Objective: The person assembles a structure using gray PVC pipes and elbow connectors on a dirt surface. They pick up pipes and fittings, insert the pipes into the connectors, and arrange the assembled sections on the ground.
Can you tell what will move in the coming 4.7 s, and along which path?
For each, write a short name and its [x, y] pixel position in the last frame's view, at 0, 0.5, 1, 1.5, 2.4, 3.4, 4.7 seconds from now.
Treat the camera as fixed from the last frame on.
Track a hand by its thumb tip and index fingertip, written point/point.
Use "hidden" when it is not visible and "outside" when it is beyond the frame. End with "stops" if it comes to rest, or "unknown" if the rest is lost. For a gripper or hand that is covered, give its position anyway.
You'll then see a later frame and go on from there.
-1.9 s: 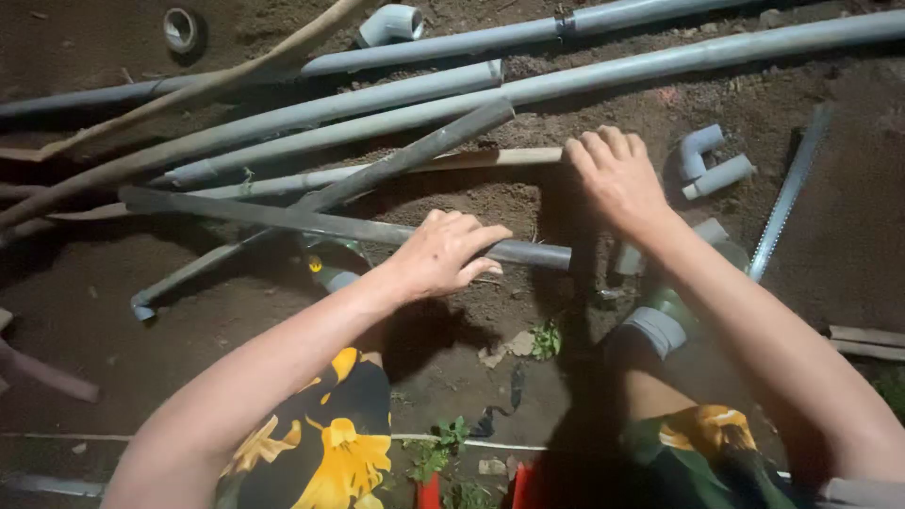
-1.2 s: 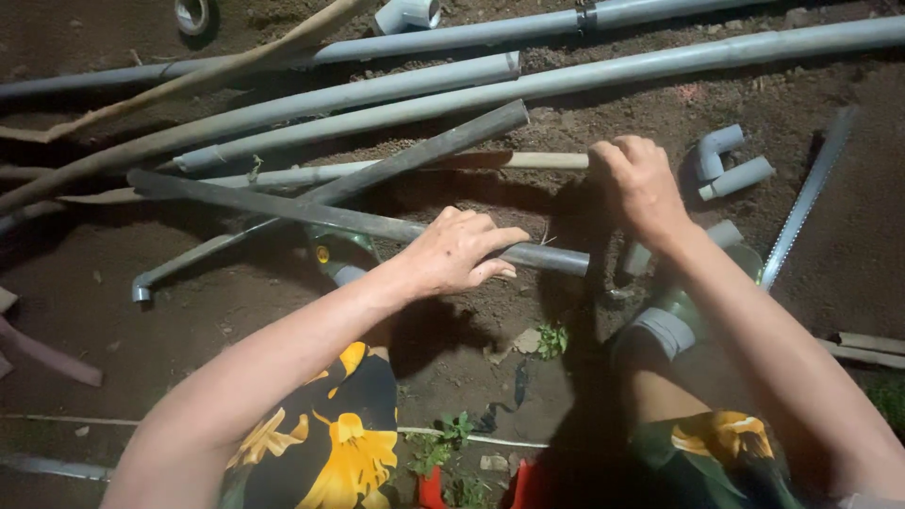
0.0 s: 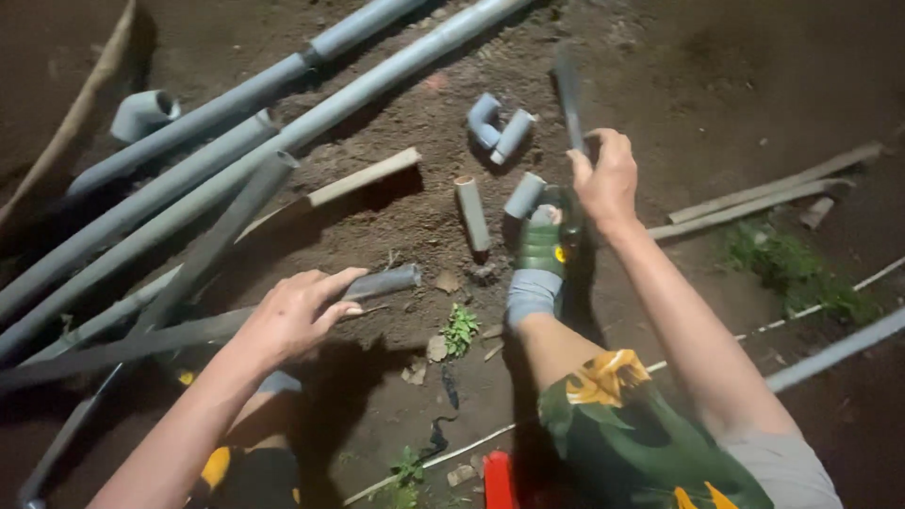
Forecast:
dark gray straight PVC pipe: [212, 328] [226, 323] [232, 321] [231, 317] [181, 323] [178, 332] [198, 406]
short beige pipe with flattened end: [775, 187] [775, 187] [775, 187] [777, 184] [626, 154] [592, 199] [690, 248]
two-tone gray pipe with elbow: [163, 304] [163, 304] [163, 304] [163, 304] [163, 304] [163, 304] [153, 323]
left hand: [359, 311]/[359, 275] [357, 306]/[359, 273] [359, 306]/[361, 272] [359, 302]/[360, 266] [349, 286]/[345, 245] [359, 298]/[354, 257] [248, 280]/[201, 251]
right hand: [571, 154]/[590, 135] [579, 180]/[597, 164] [682, 201]/[703, 205] [666, 223]/[680, 236] [484, 201]/[499, 185] [422, 263]/[429, 240] [645, 166]/[654, 164]

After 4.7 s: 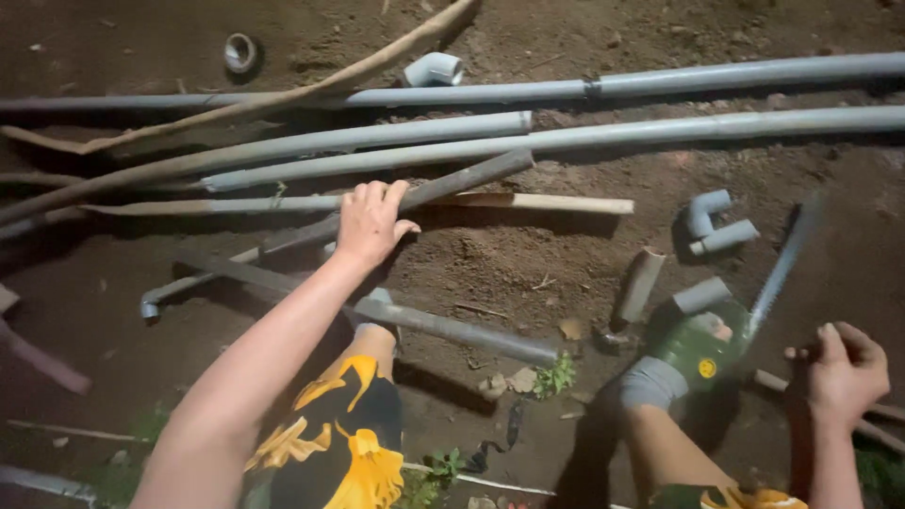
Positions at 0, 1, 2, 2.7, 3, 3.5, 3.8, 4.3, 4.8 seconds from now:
two-tone gray pipe with elbow: [339, 223] [335, 103] [497, 196] [555, 244] [558, 237] outside outside [896, 204] [840, 307]
left hand: [417, 229]/[403, 188] [471, 138]/[476, 136] [639, 251]/[624, 251] [459, 194]/[453, 195] [479, 186]/[492, 180] [511, 352]/[516, 305] [512, 301]/[491, 306] [491, 291]/[528, 251] [598, 376]/[638, 296]
right hand: [828, 327]/[839, 331] [786, 328]/[791, 327] [694, 281]/[708, 279] [767, 349]/[772, 330] [773, 354]/[778, 327] [801, 286]/[815, 306] [806, 256]/[820, 274] [744, 240]/[756, 239] [557, 329]/[560, 328]

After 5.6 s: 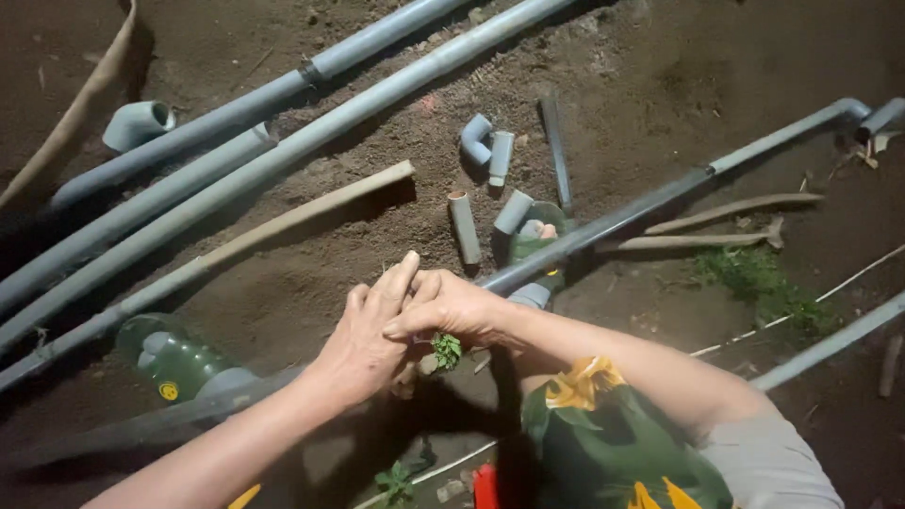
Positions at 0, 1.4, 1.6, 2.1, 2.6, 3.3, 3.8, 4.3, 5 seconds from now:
dark gray straight PVC pipe: [198, 410] [198, 410] [198, 410] [112, 367] outside [660, 43] [603, 54] [545, 58] [553, 72]
long thin beige pipe with gray sleeve: [170, 283] [170, 283] [170, 283] [170, 283] [170, 283] [140, 297] [130, 309] [125, 310] [145, 314]
two-tone gray pipe with elbow: [672, 191] [636, 212] [630, 212] [694, 181] stops
left hand: [419, 345]/[427, 280] [426, 369]/[431, 289] [349, 392]/[350, 319] [364, 329]/[360, 327] [267, 204]/[261, 200] [341, 212]/[329, 190] [330, 221]/[320, 194] [304, 225]/[291, 197] [314, 235]/[307, 209]
right hand: [383, 335]/[377, 309] [414, 305]/[420, 290] [433, 273]/[447, 274] [398, 356]/[384, 323] [567, 10]/[599, 22] [566, 80]/[563, 97] [526, 44]/[522, 77] [498, 54]/[504, 85] [494, 75]/[500, 102]

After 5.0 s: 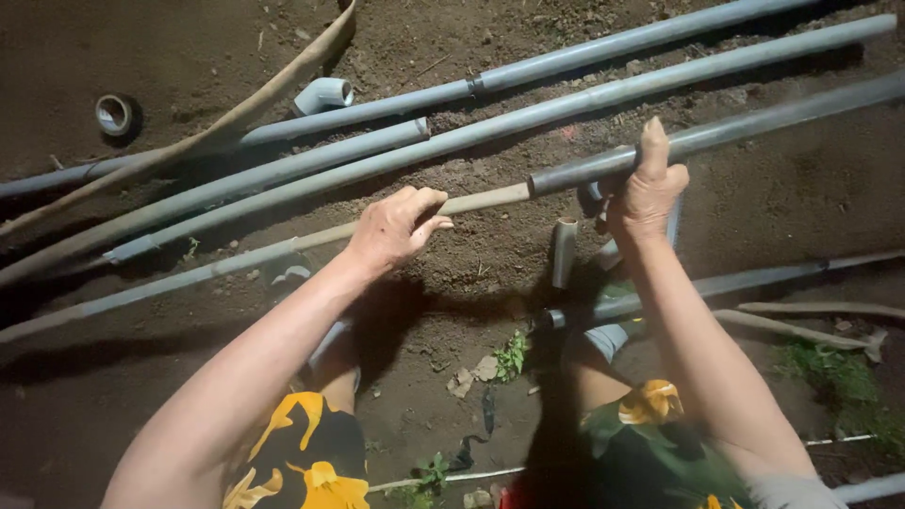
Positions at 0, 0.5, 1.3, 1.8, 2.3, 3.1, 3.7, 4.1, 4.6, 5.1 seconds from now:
dark gray straight PVC pipe: [724, 134] [710, 137] [712, 142] [686, 155] [678, 153] [686, 172] [716, 171] [734, 174] [730, 170] [760, 163]
long thin beige pipe with gray sleeve: [269, 253] [266, 253] [272, 257] [275, 260] [283, 264] [397, 226] [400, 225] [402, 224] [401, 226] [382, 230]
left hand: [445, 223]/[446, 200] [445, 221]/[445, 196] [455, 224]/[457, 198] [401, 270]/[397, 210] [327, 267]/[325, 246] [457, 232]/[452, 215] [483, 230]/[483, 194] [480, 223]/[481, 196] [478, 224]/[476, 201] [462, 228]/[457, 205]
right hand: [648, 124]/[640, 149] [650, 123]/[639, 150] [641, 130]/[632, 157] [625, 136]/[613, 170] [622, 135]/[615, 168] [575, 165]/[569, 192] [564, 171]/[564, 201] [563, 172]/[562, 199] [570, 168]/[573, 197] [654, 149]/[650, 173]

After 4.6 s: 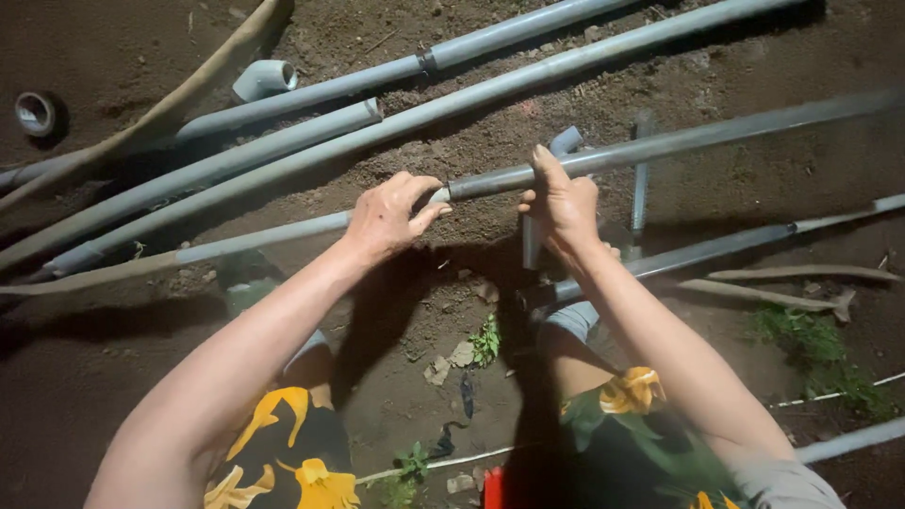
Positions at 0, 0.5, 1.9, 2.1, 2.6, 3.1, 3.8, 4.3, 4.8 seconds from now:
dark gray straight PVC pipe: [676, 141] [716, 130] [814, 205] stops
long thin beige pipe with gray sleeve: [361, 216] [341, 221] [314, 222] [320, 219] [314, 209] [305, 210] [296, 213] stops
metal saw blade: [641, 184] hidden [647, 166] [642, 165] [748, 121] [749, 125] [651, 117] [633, 125] [633, 125]
light gray curved PVC pipe: [187, 174] [187, 174] [187, 174] [187, 174] [187, 174] [187, 174] [187, 174] [187, 174] [38, 227]
left hand: [441, 210]/[437, 185] [425, 215]/[418, 191] [389, 211]/[385, 186] [391, 210]/[385, 185] [388, 197]/[378, 171] [364, 189]/[368, 179] [420, 292]/[419, 267] [425, 277]/[419, 260] [279, 159]/[256, 139]
right hand: [531, 146]/[537, 176] [618, 121]/[616, 147] [628, 196]/[655, 182] [626, 202]/[653, 189] [764, 94]/[789, 104] [777, 85]/[782, 112] [650, 104]/[651, 118] [645, 114]/[653, 113] [676, 110]/[677, 111]

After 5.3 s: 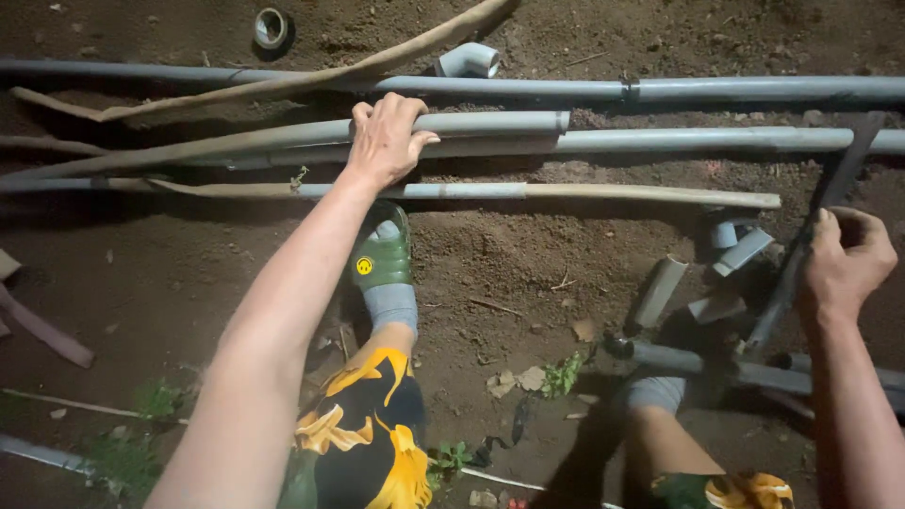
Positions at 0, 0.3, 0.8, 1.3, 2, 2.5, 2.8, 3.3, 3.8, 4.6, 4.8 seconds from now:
light gray curved PVC pipe: [276, 139] [284, 154] [284, 174] [385, 205] outside outside outside outside [646, 56] [460, 195] [461, 196]
left hand: [434, 137]/[424, 113] [450, 172]/[426, 149] [480, 199]/[465, 186] [567, 268]/[544, 249] [565, 293]/[582, 280] [556, 307]/[568, 292] [556, 310]/[567, 293] [556, 312]/[566, 294] [563, 275]/[572, 230] [496, 248]/[529, 221] [492, 252]/[525, 222]
right hand: [828, 214]/[831, 212] [813, 212]/[815, 212] [729, 202]/[732, 197] [607, 279]/[618, 273] [725, 238]/[736, 256] [752, 242]/[745, 260] [784, 234]/[755, 255] [746, 236]/[745, 250] [663, 287]/[677, 260] [635, 276]/[633, 274] [624, 271]/[639, 263]

